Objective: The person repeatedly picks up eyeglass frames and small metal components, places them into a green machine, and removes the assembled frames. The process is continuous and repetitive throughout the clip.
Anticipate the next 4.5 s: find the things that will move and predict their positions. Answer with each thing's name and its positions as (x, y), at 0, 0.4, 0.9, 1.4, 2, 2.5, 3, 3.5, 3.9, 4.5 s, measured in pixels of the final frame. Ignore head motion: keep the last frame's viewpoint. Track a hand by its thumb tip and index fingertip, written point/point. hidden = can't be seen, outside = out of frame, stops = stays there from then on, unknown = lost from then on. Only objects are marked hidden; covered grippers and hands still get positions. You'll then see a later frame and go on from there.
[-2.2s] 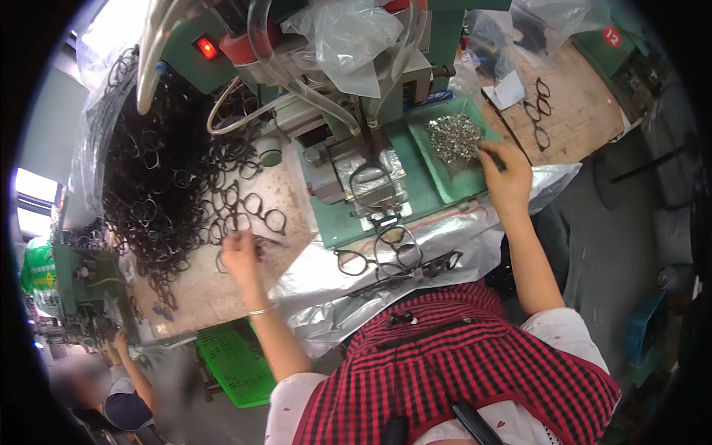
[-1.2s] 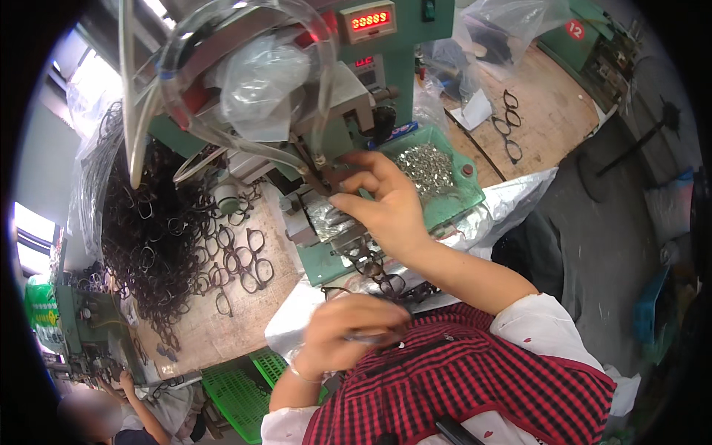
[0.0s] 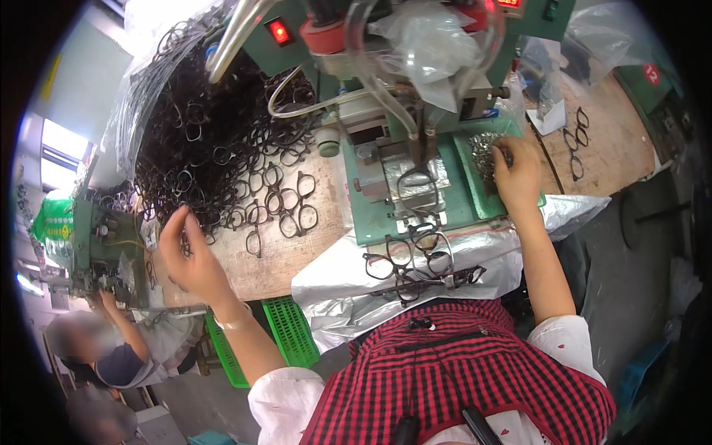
dark eyeglass frame: hidden (268, 225) (290, 198) (426, 337) (418, 220) (422, 226) (422, 226) (422, 226) (422, 226) hidden
dark eyeglass frame: hidden hidden hidden hidden hidden hidden (250, 194) (286, 177) (441, 336) (421, 222)
left hand: (195, 225)/(190, 217) (265, 209)/(261, 209) (275, 198)/(279, 190) (433, 342)/(439, 339) (425, 247)/(436, 229) (280, 205)/(268, 213) (249, 192)/(245, 189) (272, 185)/(276, 174) (443, 331)/(463, 318) (421, 240)/(433, 231)
right hand: (495, 150)/(498, 145) (524, 180)/(526, 172) (426, 160)/(435, 128) (414, 169)/(425, 127) (497, 186)/(505, 169) (499, 144)/(499, 139) (517, 166)/(517, 158) (432, 156)/(438, 133) (409, 164)/(422, 124) (497, 186)/(504, 167)

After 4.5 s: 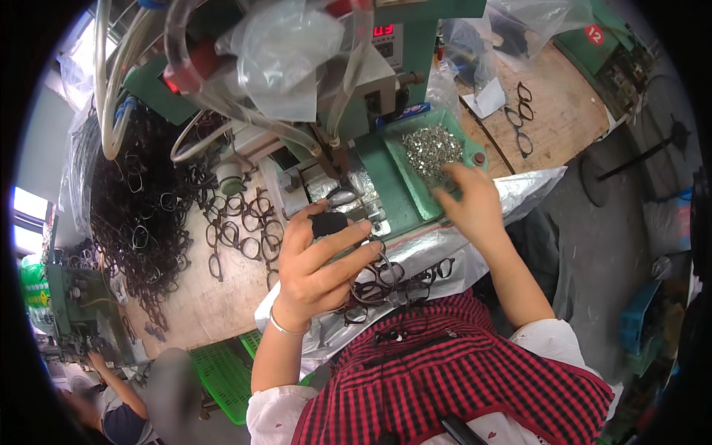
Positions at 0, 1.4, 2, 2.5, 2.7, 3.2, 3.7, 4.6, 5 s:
dark eyeglass frame: hidden (225, 225) (388, 355) (354, 239) (345, 244) (347, 253) (347, 253) (347, 253) hidden
dark eyeglass frame: hidden hidden hidden hidden hidden hidden (265, 266) (224, 215) (353, 232)
left hand: (364, 257)/(372, 247) (215, 230)/(220, 223) (394, 357)/(398, 351) (361, 261)/(371, 246) (367, 271)/(373, 252) (201, 215)/(193, 216) (248, 251)/(252, 250) (236, 226)/(235, 211) (361, 262)/(371, 245)
right hand: (443, 182)/(447, 162) (364, 168)/(367, 139) (344, 186)/(353, 135) (438, 180)/(445, 159) (429, 159)/(435, 150) (422, 144)/(424, 138) (476, 185)/(475, 175) (349, 189)/(358, 134) (443, 157)/(443, 142)

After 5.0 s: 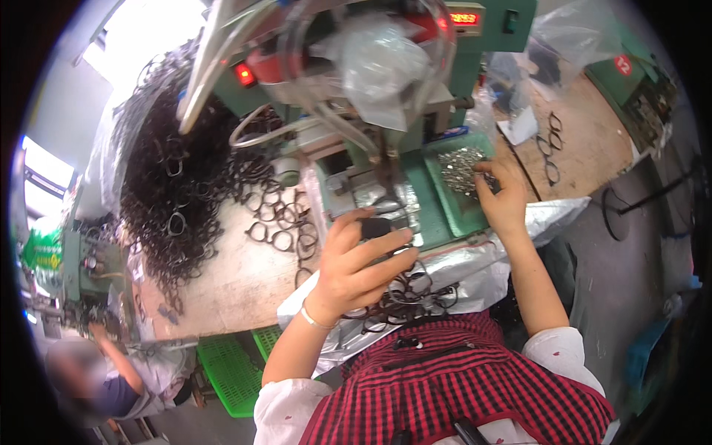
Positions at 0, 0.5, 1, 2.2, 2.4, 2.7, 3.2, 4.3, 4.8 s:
dark eyeglass frame: (395, 239) (397, 241) (397, 241) (392, 224) hidden hidden hidden hidden hidden
dark eyeglass frame: (270, 236) (270, 236) (261, 252) (301, 201) (395, 248) (399, 244) (401, 253) stops
dark eyeglass frame: hidden hidden hidden hidden hidden hidden hidden (262, 231) (360, 339)
left hand: (398, 268)/(411, 252) (211, 256)/(208, 247) (255, 235)/(257, 241) (295, 225)/(300, 214) (390, 264)/(401, 254) (403, 267)/(413, 253) (269, 203)/(264, 212) (253, 240)/(258, 226) (392, 329)/(397, 325)
right hand: (479, 179)/(481, 165) (476, 169)/(478, 164) (509, 200)/(510, 193) (399, 214)/(411, 166) (471, 175)/(477, 152) (475, 174)/(477, 164) (472, 165)/(472, 160) (406, 186)/(415, 158) (400, 196)/(407, 156)

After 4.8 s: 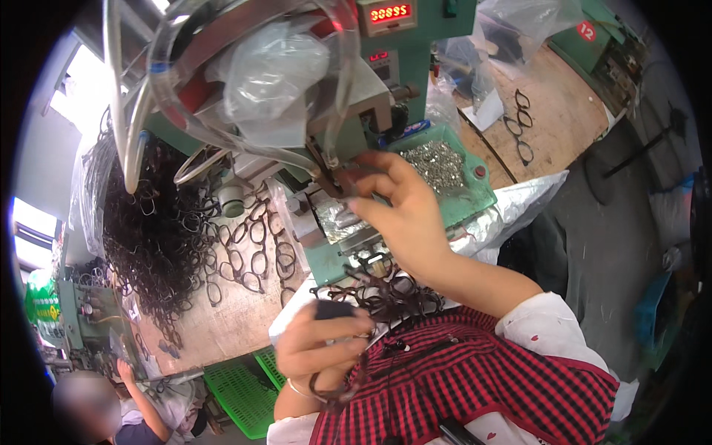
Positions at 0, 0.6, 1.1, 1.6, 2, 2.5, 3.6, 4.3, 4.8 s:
dark eyeglass frame: (343, 356) (378, 254) (360, 258) (360, 258) (360, 258) (360, 258) hidden hidden hidden
dark eyeglass frame: hidden hidden hidden (205, 298) (236, 244) (208, 225) (363, 260) stops
dark eyeglass frame: hidden hidden hidden hidden hidden hidden hidden (231, 245) (241, 261)
left hand: (368, 344)/(371, 340) (374, 278)/(383, 263) (213, 273)/(211, 278) (191, 275)/(195, 278) (232, 245)/(237, 245) (193, 261)/(197, 232) (173, 287)/(161, 281) (226, 242)/(234, 242) (236, 262)/(238, 255)
right hand: (355, 208)/(356, 166) (438, 180)/(440, 165) (427, 168)/(431, 165) (453, 181)/(455, 176) (367, 188)/(367, 176) (353, 214)/(358, 163) (436, 155)/(437, 150) (443, 195)/(441, 185) (359, 198)/(367, 166)

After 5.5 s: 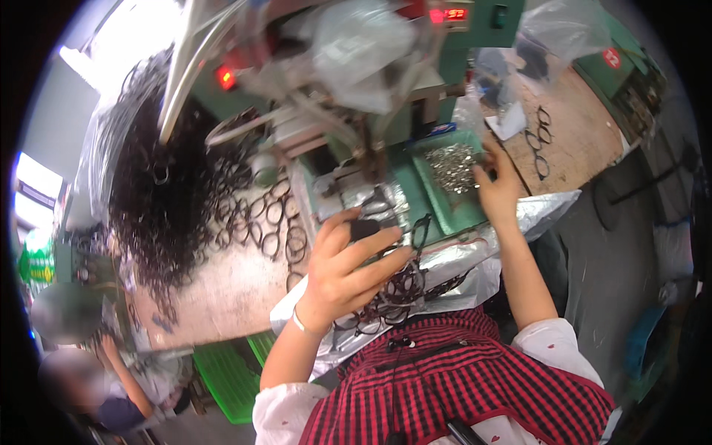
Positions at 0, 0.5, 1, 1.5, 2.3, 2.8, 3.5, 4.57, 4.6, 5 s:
dark eyeglass frame: hidden hidden (233, 219) (237, 227) (384, 307) (379, 247) (394, 238) (380, 248) (381, 251) hidden
dark eyeglass frame: hidden hidden hidden hidden hidden hidden hidden (335, 275) (343, 311) (395, 274)
left hand: (394, 268)/(404, 252) (342, 296)/(332, 284) (236, 237)/(231, 223) (233, 217)/(238, 216) (403, 283)/(409, 299) (393, 229)/(403, 247) (224, 258)/(223, 244) (323, 316)/(327, 296) (350, 320)/(357, 305) (388, 285)/(402, 274)
right hand: (477, 171)/(485, 146) (463, 172)/(462, 165) (461, 179)/(460, 172) (405, 179)/(410, 146) (393, 204)/(402, 150) (469, 202)/(473, 190) (461, 175)/(460, 169) (385, 187)/(398, 150) (381, 188)/(393, 150) (455, 170)/(460, 138)

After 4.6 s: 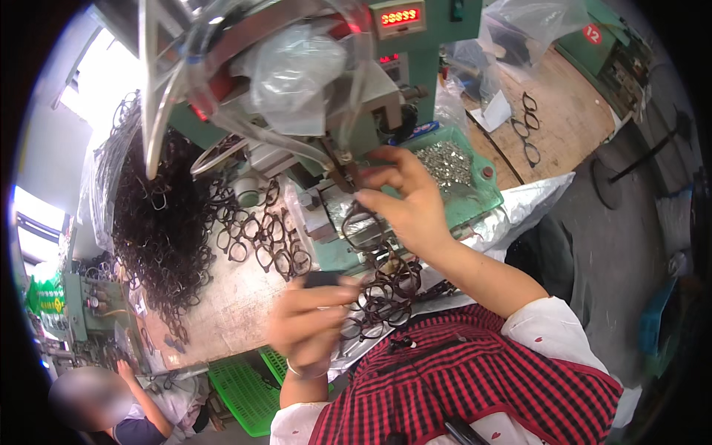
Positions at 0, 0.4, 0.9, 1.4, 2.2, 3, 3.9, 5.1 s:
dark eyeglass frame: (332, 317) (382, 278) (378, 249) (373, 253) (373, 253) hidden hidden hidden
dark eyeglass frame: hidden hidden hidden hidden (281, 260) (377, 263) (373, 252) (373, 252)
dark eyeglass frame: hidden hidden hidden hidden hidden hidden (216, 255) (239, 268)
left hand: (341, 325)/(346, 310) (377, 289)/(388, 277) (385, 291)/(370, 263) (244, 259)/(253, 249) (257, 245)/(273, 248) (379, 240)/(393, 260) (229, 265)/(220, 262) (224, 253)/(250, 246)
right hand: (362, 195)/(371, 157) (437, 168)/(439, 136) (443, 170)/(447, 163) (442, 162)/(441, 156) (375, 189)/(379, 160) (435, 170)/(432, 140) (451, 170)/(451, 164) (366, 196)/(378, 152)

